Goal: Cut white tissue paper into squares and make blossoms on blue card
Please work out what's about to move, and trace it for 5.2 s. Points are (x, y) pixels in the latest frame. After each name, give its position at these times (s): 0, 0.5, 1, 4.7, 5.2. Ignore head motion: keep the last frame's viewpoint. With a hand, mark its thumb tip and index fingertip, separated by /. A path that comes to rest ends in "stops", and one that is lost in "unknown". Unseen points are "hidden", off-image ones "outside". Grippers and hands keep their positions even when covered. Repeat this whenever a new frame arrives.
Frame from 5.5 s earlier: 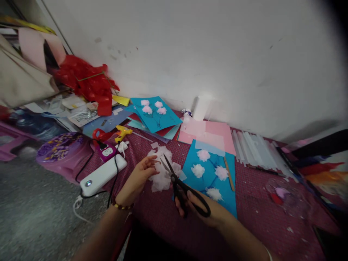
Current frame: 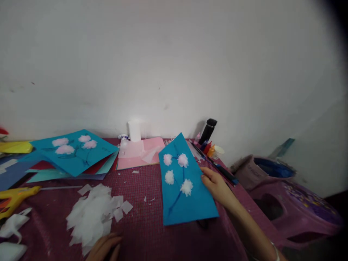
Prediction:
blue card with four tissue blossoms: (184, 181) (168, 161) (155, 165) (152, 174) (153, 182)
thin blue paintbrush: hidden hidden hidden (205, 155) (222, 162)
right hand: (200, 177)/(193, 171) (194, 170)/(189, 165) (201, 169)/(196, 165) (210, 162)/(211, 159) (226, 164)/(222, 162)

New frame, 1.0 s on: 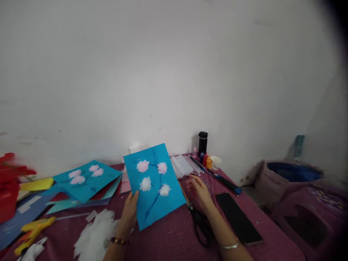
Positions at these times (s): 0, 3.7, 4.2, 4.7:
blue card with four tissue blossoms: (154, 183) (151, 191) (154, 200) (162, 198)
thin blue paintbrush: hidden (203, 167) (212, 171) (214, 175)
left hand: (140, 191)/(140, 186) (136, 199)/(139, 200) (143, 200)/(142, 196) (150, 198)/(149, 197)
right hand: (192, 180)/(189, 177) (208, 174)/(209, 171) (215, 172)/(213, 171) (215, 173)/(214, 175)

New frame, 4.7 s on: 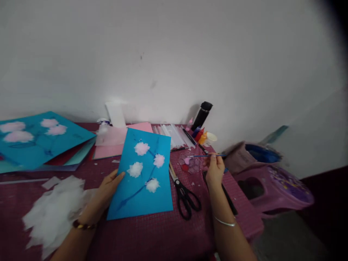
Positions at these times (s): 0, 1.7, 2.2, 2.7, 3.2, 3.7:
thin blue paintbrush: (209, 155) (201, 156) (201, 156) (199, 157) (198, 156) (153, 164)
right hand: (212, 154)/(208, 155) (204, 155)/(200, 156) (203, 155)/(199, 156) (202, 156)/(199, 157) (206, 152)/(202, 155) (160, 160)/(155, 162)

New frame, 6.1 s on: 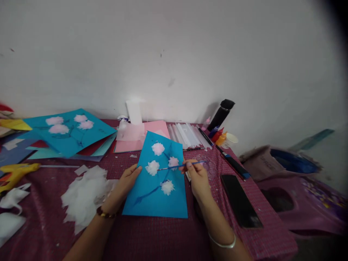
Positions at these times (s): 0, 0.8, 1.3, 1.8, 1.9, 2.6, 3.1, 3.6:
thin blue paintbrush: (178, 166) (180, 165) (210, 157) (218, 160) (217, 161) (222, 159) (180, 165) (179, 166)
right hand: (190, 162)/(185, 164) (182, 166)/(177, 166) (218, 156)/(211, 157) (222, 156)/(218, 158) (221, 156)/(217, 158) (225, 156)/(221, 159) (186, 165)/(181, 163) (182, 168)/(177, 167)

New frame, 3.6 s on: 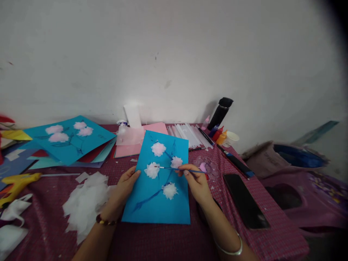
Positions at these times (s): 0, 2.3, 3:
thin blue paintbrush: (179, 169) (215, 160) (184, 169)
right hand: (183, 171)/(178, 170) (223, 156)/(221, 160) (189, 169)/(183, 168)

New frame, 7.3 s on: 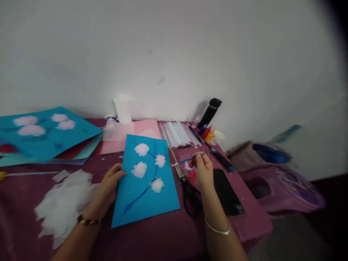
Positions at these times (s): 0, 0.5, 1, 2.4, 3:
thin blue paintbrush: (188, 160) (206, 158) (202, 157) (164, 169) (162, 172)
right hand: (197, 154)/(192, 158) (209, 154)/(207, 157) (209, 151)/(207, 155) (168, 170)/(164, 169) (162, 173)/(157, 173)

